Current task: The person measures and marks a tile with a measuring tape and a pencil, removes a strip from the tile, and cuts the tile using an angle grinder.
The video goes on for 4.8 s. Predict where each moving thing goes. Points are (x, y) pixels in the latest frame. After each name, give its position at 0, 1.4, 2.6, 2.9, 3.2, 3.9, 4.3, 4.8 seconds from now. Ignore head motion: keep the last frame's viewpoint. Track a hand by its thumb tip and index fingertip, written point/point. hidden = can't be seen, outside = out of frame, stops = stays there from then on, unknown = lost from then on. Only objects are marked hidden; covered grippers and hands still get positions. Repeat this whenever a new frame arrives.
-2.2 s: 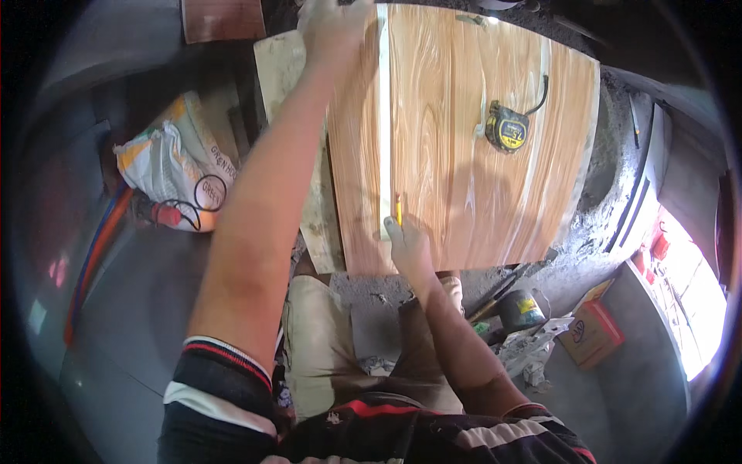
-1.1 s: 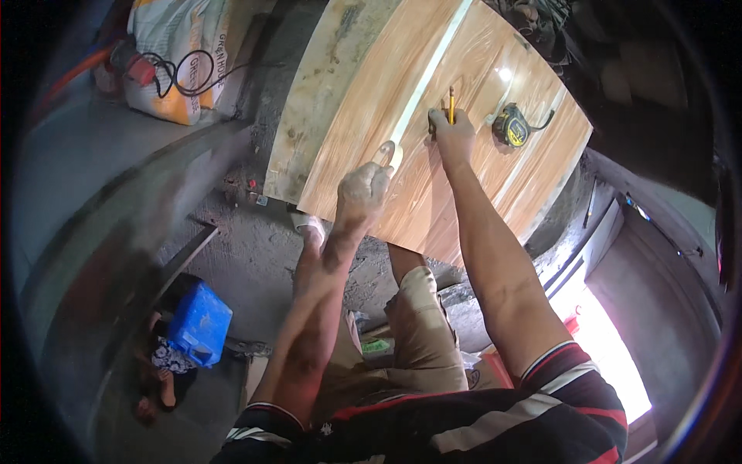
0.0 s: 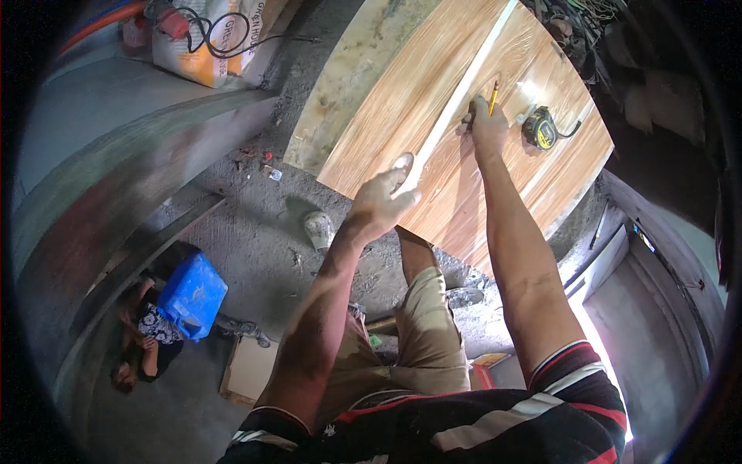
yellow pencil: (493, 99) (495, 97) (496, 97) (498, 97) (496, 99) (501, 100) (559, 124) (476, 170)
black and yellow tape measure: (540, 130) (540, 130) (540, 130) (540, 130) (540, 130) (540, 130) (534, 126) (459, 222)
roll of masking tape: (405, 175) (373, 192) (349, 237) (348, 233) (347, 241) (340, 237) stops
left hand: (413, 190)/(408, 184) (369, 217)/(374, 209) (358, 238)/(354, 224) (355, 233)/(346, 223) (353, 243)/(348, 240) (345, 233)/(340, 237) (341, 235)/(335, 234) (346, 239)/(341, 223)
right hand: (477, 96)/(472, 108) (478, 94)/(472, 106) (480, 94)/(473, 106) (481, 94)/(474, 106) (479, 95)/(473, 106) (480, 96)/(474, 105) (530, 127)/(562, 126) (486, 205)/(455, 195)

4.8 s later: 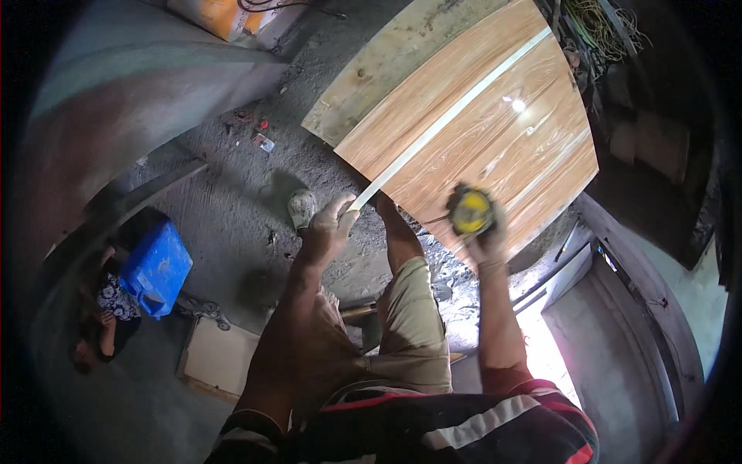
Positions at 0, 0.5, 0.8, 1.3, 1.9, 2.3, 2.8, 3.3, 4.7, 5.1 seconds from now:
yellow pencil: (493, 167) (385, 209) (386, 281) (418, 194) (413, 186) (413, 186) (414, 185) (414, 186) (446, 171) (377, 165)
black and yellow tape measure: (471, 212) (380, 244) (394, 308) (422, 217) (418, 201) (418, 202) (418, 201) (418, 201) (494, 178) (494, 178)
roll of masking tape: (345, 213) (342, 217) (329, 204) (346, 204) (344, 203) (346, 203) (349, 200) (348, 199) (355, 184) (363, 186)
left hand: (355, 215)/(351, 199) (354, 227)/(360, 214) (342, 211)/(344, 199) (358, 207)/(351, 194) (353, 205)/(346, 192) (355, 205)/(348, 193) (356, 204)/(354, 185) (355, 202)/(353, 184) (365, 181)/(359, 189) (369, 178)/(361, 187)
right hand: (500, 199)/(469, 186) (394, 225)/(373, 224) (400, 304)/(381, 292) (414, 221)/(418, 204) (411, 208)/(412, 189) (411, 209)/(412, 189) (412, 208)/(413, 189) (411, 209)/(413, 188) (434, 171)/(450, 169) (373, 181)/(386, 173)

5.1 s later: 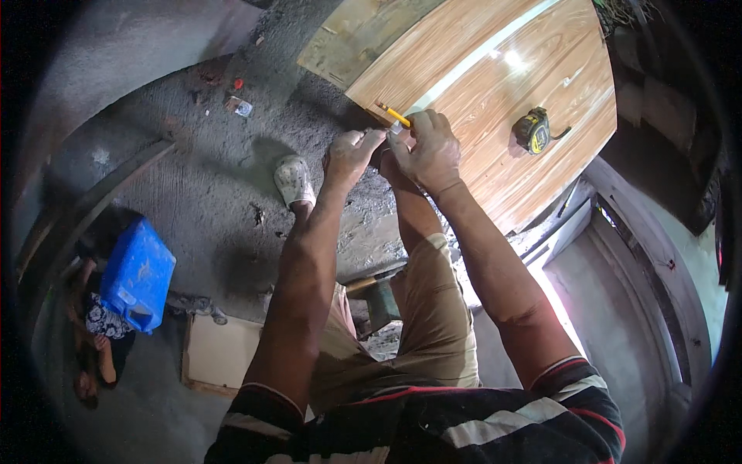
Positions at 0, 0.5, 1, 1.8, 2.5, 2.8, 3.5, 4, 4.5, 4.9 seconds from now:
yellow pencil: (395, 115) (378, 123) (405, 138) (455, 103) (436, 104) (489, 52) outside (471, 48) (354, 184) (383, 218)
roll of masking tape: (373, 144) (367, 150) (389, 191) (383, 156) (374, 132) (377, 129) (394, 129) (383, 132) (346, 151) (352, 268)
left hand: (382, 133)/(369, 145) (376, 130)/(371, 137) (387, 181)/(377, 193) (382, 138)/(375, 136) (380, 131)/(364, 127) (379, 134)/(365, 130) (377, 135)/(359, 128) (381, 131)/(369, 130) (361, 135)/(361, 135) (322, 220)/(344, 214)
right hand: (392, 135)/(408, 125) (386, 135)/(399, 123) (404, 143)/(412, 123) (440, 108)/(433, 121) (439, 108)/(456, 69) (491, 58)/(503, 28) outside (475, 58)/(495, 32) (377, 186)/(376, 162) (371, 237)/(374, 210)

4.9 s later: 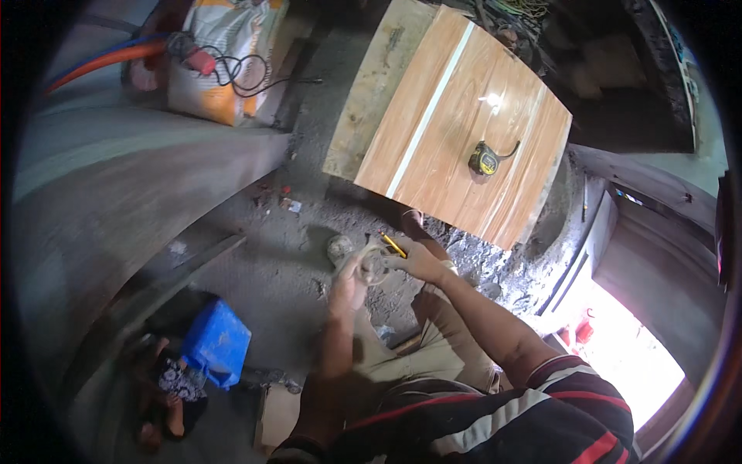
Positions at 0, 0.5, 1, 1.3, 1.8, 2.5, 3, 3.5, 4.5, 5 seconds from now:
yellow pencil: (393, 245) (436, 240) (496, 178) (495, 218) (474, 225) (494, 158) (488, 89) (511, 49) (504, 38) (510, 31)
black and yellow tape measure: (483, 160) (483, 160) (483, 160) (483, 160) (483, 160) (486, 166) (476, 98) (514, 59) (479, 47) (488, 47)
roll of masking tape: (372, 264) (439, 272) (369, 150) (252, 67) (214, 36) stops
left hand: (357, 251)/(369, 247) (416, 241)/(417, 250) (371, 132)/(370, 135) (247, 69)/(241, 73) (200, 49)/(193, 57) (440, 128)/(435, 135) (460, 88)/(458, 85) (437, 4)/(425, 4) (447, 11)/(440, 4) (447, 10)/(439, 5)
right hand: (387, 256)/(388, 243) (438, 261)/(428, 239) (489, 189)/(482, 182) (486, 223)/(482, 229) (467, 225)/(470, 232) (484, 154)/(474, 160) (479, 94)/(475, 93) (506, 64)/(514, 49) (487, 24)/(482, 29) (489, 23)/(488, 25)

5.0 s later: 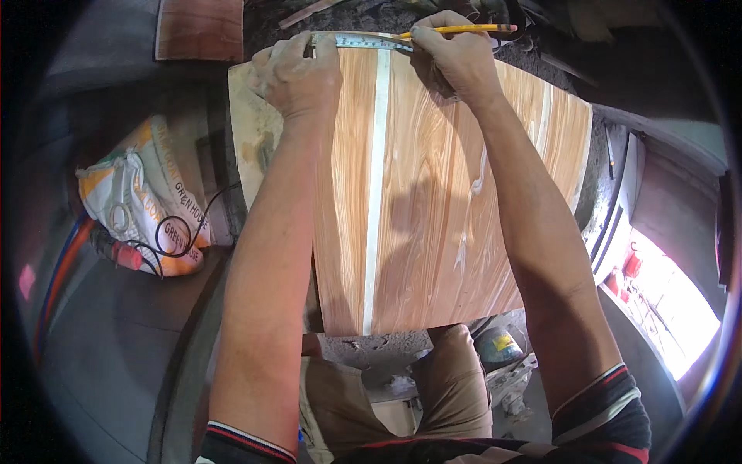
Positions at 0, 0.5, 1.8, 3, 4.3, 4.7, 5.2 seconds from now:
yellow pencil: (461, 29) (473, 30) (462, 30) (432, 42) (436, 62) stops
black and yellow tape measure: (431, 74) (440, 76) (437, 76) (414, 70) (433, 72) stops
right hand: (414, 32)/(415, 33) (427, 26)/(426, 29) (425, 28)/(424, 31) (400, 45)/(404, 50) (427, 51)/(428, 46) (429, 50)/(427, 46) (423, 48)/(427, 46)

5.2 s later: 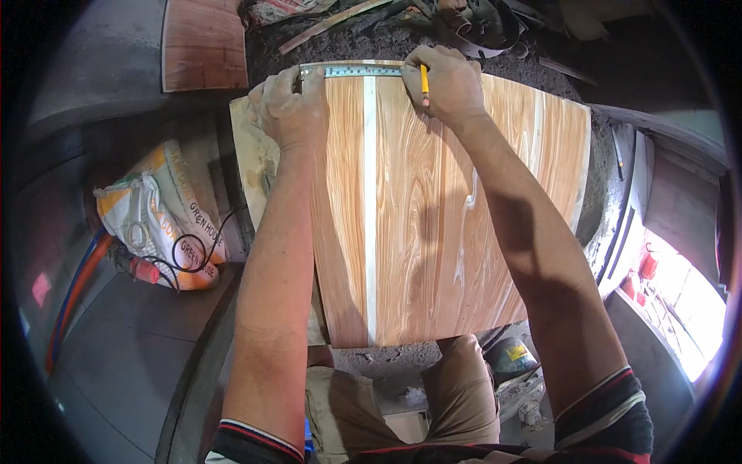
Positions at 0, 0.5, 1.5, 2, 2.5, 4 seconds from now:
yellow pencil: (424, 85) (424, 64) (418, 70) (420, 68) (416, 93) (501, 329)
black and yellow tape measure: (421, 95) (417, 98) (407, 97) (408, 96) (416, 96) (315, 26)
left hand: (318, 75)/(303, 74) (318, 74)/(303, 75) (319, 75)/(304, 75) (320, 74)/(305, 74) (307, 74)/(294, 68) outside
right hand: (409, 71)/(414, 68) (407, 60)/(405, 64) (392, 72)/(396, 72) (392, 73)/(398, 73) (401, 103)/(406, 70) (490, 317)/(493, 301)

